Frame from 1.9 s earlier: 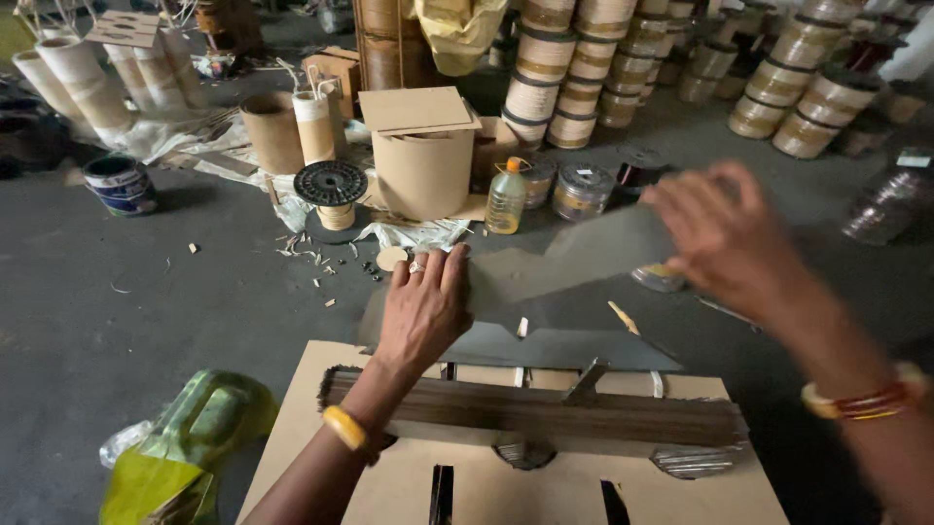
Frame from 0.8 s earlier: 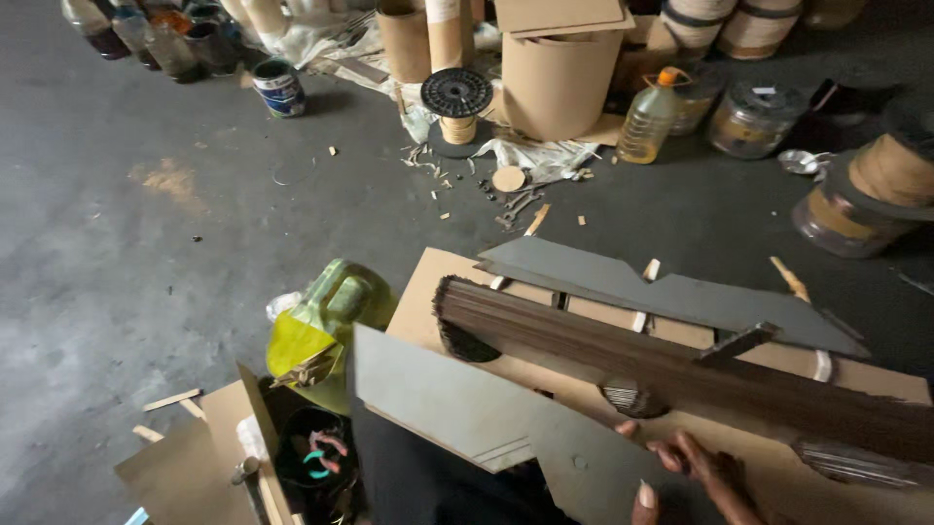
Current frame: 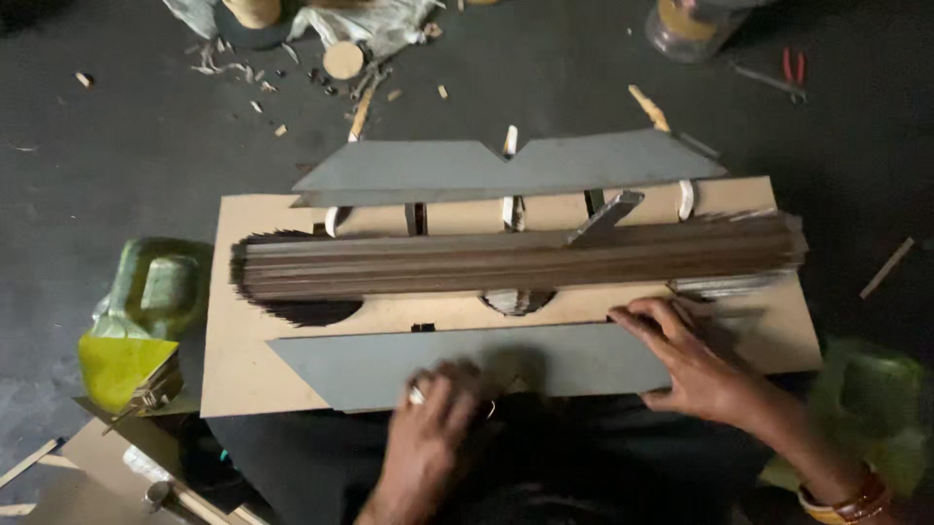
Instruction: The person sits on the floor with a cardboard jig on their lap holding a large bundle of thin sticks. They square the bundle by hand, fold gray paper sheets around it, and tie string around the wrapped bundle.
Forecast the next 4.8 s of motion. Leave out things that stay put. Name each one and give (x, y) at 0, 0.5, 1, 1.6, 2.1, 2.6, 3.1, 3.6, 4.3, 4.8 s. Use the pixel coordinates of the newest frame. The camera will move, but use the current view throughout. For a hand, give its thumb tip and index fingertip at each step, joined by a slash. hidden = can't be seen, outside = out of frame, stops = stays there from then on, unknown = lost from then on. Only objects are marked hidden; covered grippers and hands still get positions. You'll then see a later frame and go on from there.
gray notched metal sheet: (511, 359) (507, 355) (508, 351) (513, 374) (527, 361) (546, 302) (561, 303) (557, 303) (555, 324) (563, 322)
left hand: (499, 427)/(485, 374) (494, 404)/(460, 327) (495, 407)/(461, 337) (484, 418)/(478, 353) (476, 370)/(487, 338) (500, 330)/(510, 292) (502, 321)/(518, 283) (505, 333)/(522, 294) (509, 341)/(529, 303) (508, 339)/(530, 303)
right hand: (642, 406)/(611, 309) (536, 396)/(544, 322) (545, 391)/(550, 321) (546, 402)/(557, 339) (624, 401)/(597, 358) (792, 276)/(777, 268) (819, 284)/(797, 273) (825, 273)/(797, 268) (834, 284)/(806, 275) (830, 277)/(818, 271)

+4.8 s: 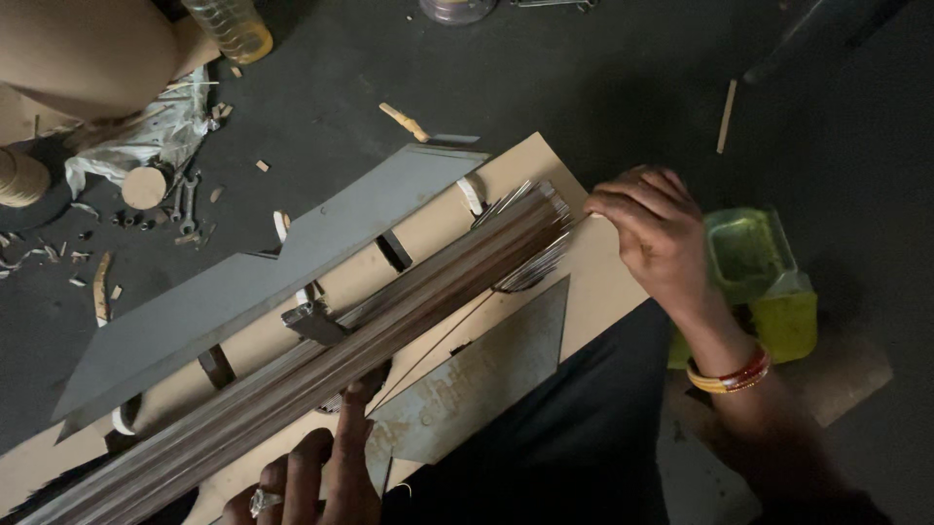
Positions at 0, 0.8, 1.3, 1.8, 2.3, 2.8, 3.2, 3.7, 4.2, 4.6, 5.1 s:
gray notched metal sheet: (387, 391) (356, 398) (359, 384) (340, 384) (340, 383) (347, 385) hidden hidden hidden hidden hidden
gray notched metal sheet: (400, 426) (400, 426) (400, 426) (400, 426) (400, 426) (400, 426) (400, 426) (397, 421) (404, 420) (404, 420) (332, 419)
left hand: (350, 433)/(348, 388) (307, 434)/(311, 394) (316, 425)/(312, 407) (270, 456)/(258, 419) (194, 495)/(183, 474) (190, 499)/(183, 481) (310, 488)/(281, 456) (406, 482)/(341, 429) (377, 483)/(369, 448) outside outside
right hand: (607, 204)/(594, 204) (598, 225)/(575, 210) (599, 224)/(606, 226) (572, 235)/(567, 234) (562, 244)/(558, 244) (553, 257)/(552, 265) (502, 330)/(491, 311) (441, 430)/(421, 364) (496, 408)/(495, 365) (524, 386)/(512, 365) (418, 402)/(418, 375)

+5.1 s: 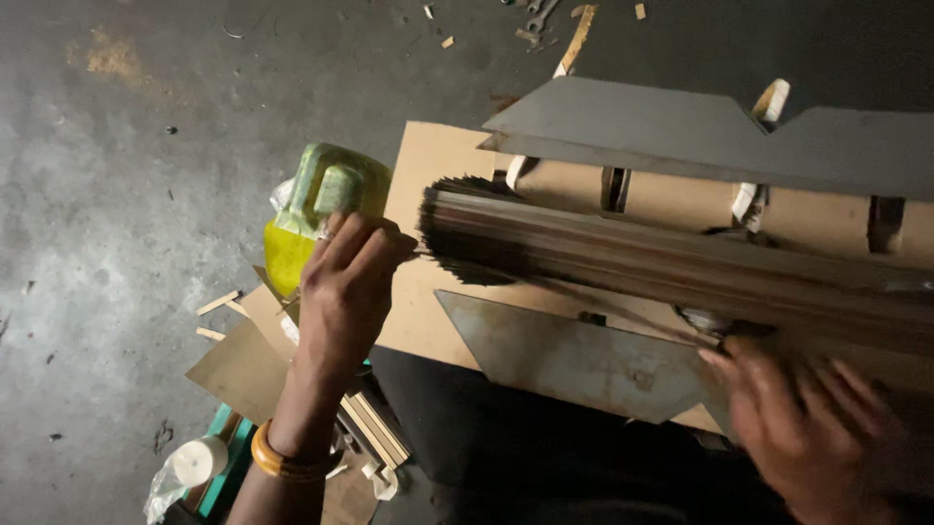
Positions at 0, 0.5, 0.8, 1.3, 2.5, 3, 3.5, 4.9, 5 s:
gray notched metal sheet: (693, 335) (735, 330) (743, 331) (741, 325) (740, 319) (744, 326) (737, 326) hidden hidden
gray notched metal sheet: (693, 376) (693, 376) (693, 376) (693, 376) (693, 376) (693, 376) (693, 376) (681, 385) (675, 387)
left hand: (402, 248)/(407, 243) (408, 255)/(398, 264) (429, 261)/(430, 261) (434, 263)/(439, 271) (648, 334)/(681, 304) (511, 279)/(519, 278) (524, 279)/(533, 279) (617, 400)/(637, 360) (605, 379)/(633, 357)
right hand: (721, 376)/(748, 356) (788, 350)/(792, 333) (792, 342)/(807, 324) (805, 340)/(813, 327) (820, 331)/(829, 335) (890, 356)/(894, 360) (898, 364)/(893, 377) (711, 429)/(760, 387) (742, 427)/(771, 392)

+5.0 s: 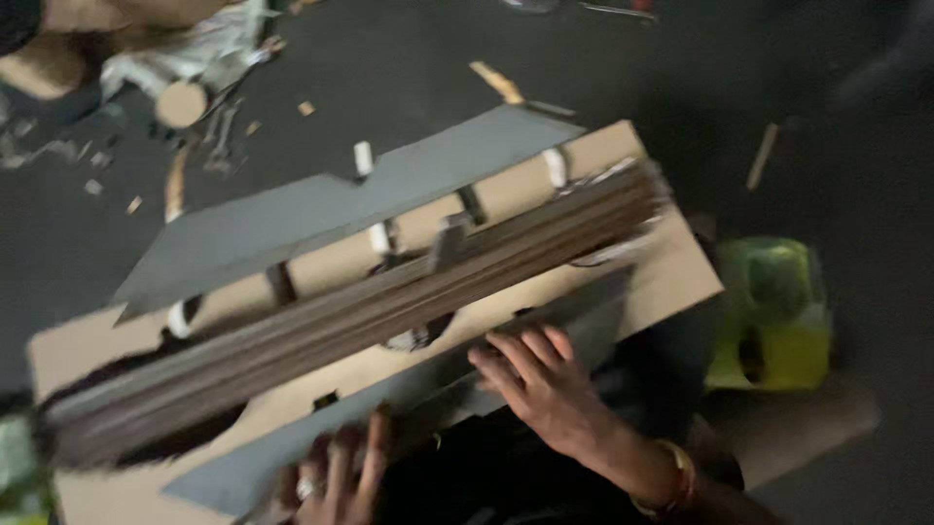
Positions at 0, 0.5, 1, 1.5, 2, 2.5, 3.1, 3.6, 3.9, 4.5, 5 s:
gray notched metal sheet: (430, 397) (448, 363) (454, 338) (415, 338) (419, 327) (417, 328) (419, 324) hidden hidden hidden hidden
gray notched metal sheet: hidden (449, 382) (449, 382) (449, 382) (449, 382) (449, 382) (449, 382) (444, 376) (464, 374) (424, 360) (399, 344)
left hand: (380, 431)/(375, 401) (393, 401)/(394, 369) (417, 351)/(415, 326) (387, 369)/(382, 343) (364, 375)/(371, 338) (247, 408)/(258, 388) (276, 403)/(267, 392) (442, 441)/(392, 372) (421, 426)/(414, 385) (101, 486)/(81, 473) (39, 474)/(48, 462)
right hand: (494, 389)/(485, 353) (674, 239)/(663, 234) (684, 209)/(672, 210) (666, 231)/(665, 213) (660, 237)/(661, 230) (638, 242)/(633, 248) (619, 253)/(612, 248) (484, 397)/(475, 326) (512, 384)/(512, 323) (527, 362)/(531, 342) (477, 337)/(473, 309)

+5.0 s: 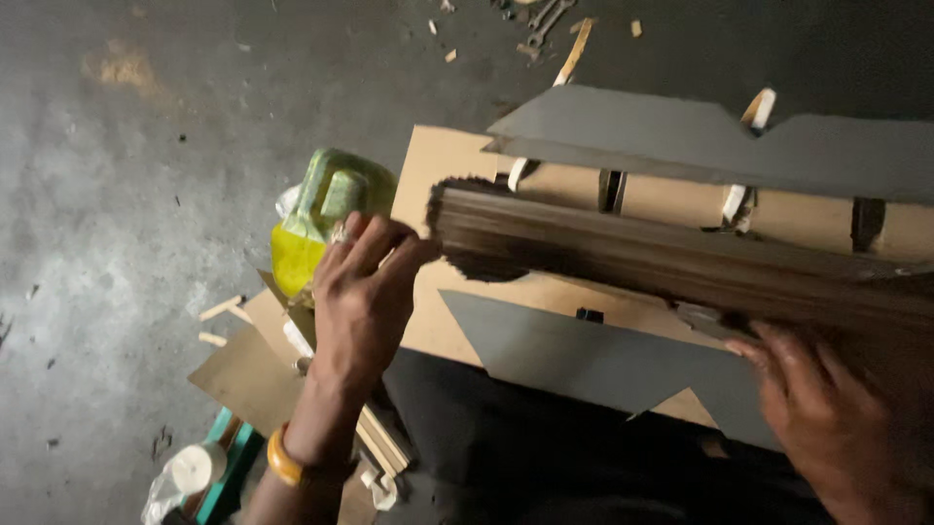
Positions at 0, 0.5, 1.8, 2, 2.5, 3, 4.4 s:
gray notched metal sheet: (700, 318) (701, 318) (727, 317) (734, 318) (725, 316) hidden hidden
left hand: (420, 239)/(433, 235) (411, 244)/(426, 236) (453, 253)/(457, 253) (458, 257)/(467, 257) (482, 269)/(488, 266) (546, 307)/(549, 272) (604, 336)/(633, 323)
right hand: (751, 358)/(770, 330) (758, 356)/(762, 321) (801, 329)/(823, 340) (852, 345)/(836, 335) (849, 344)/(847, 352) (798, 368)/(809, 348) outside

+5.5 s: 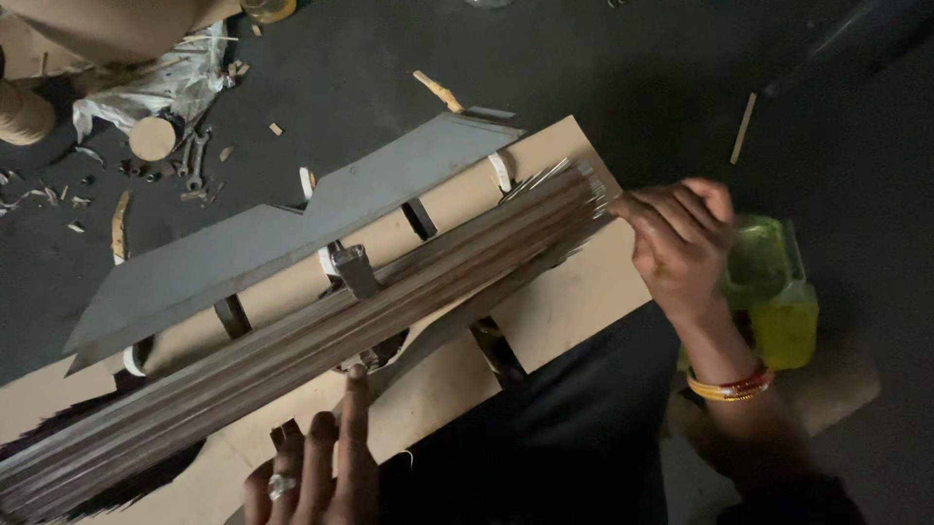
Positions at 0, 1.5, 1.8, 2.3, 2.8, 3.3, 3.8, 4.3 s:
gray notched metal sheet: (382, 382) (404, 356) (409, 358) (404, 361) (406, 363) (407, 362) (412, 351) (366, 362)
left hand: (342, 421)/(355, 368) (344, 396)/(366, 335) (367, 397)/(376, 342) (370, 398)/(360, 349) (380, 385)/(368, 347) (380, 387)/(369, 343) (336, 393)/(389, 320) (341, 373)/(345, 353)
right hand: (631, 199)/(615, 202) (658, 193)/(641, 195) (648, 189)/(655, 169) (601, 223)/(601, 221) (609, 226)/(606, 220) (611, 226)/(609, 220) (611, 224)/(609, 221) (635, 199)/(639, 200)

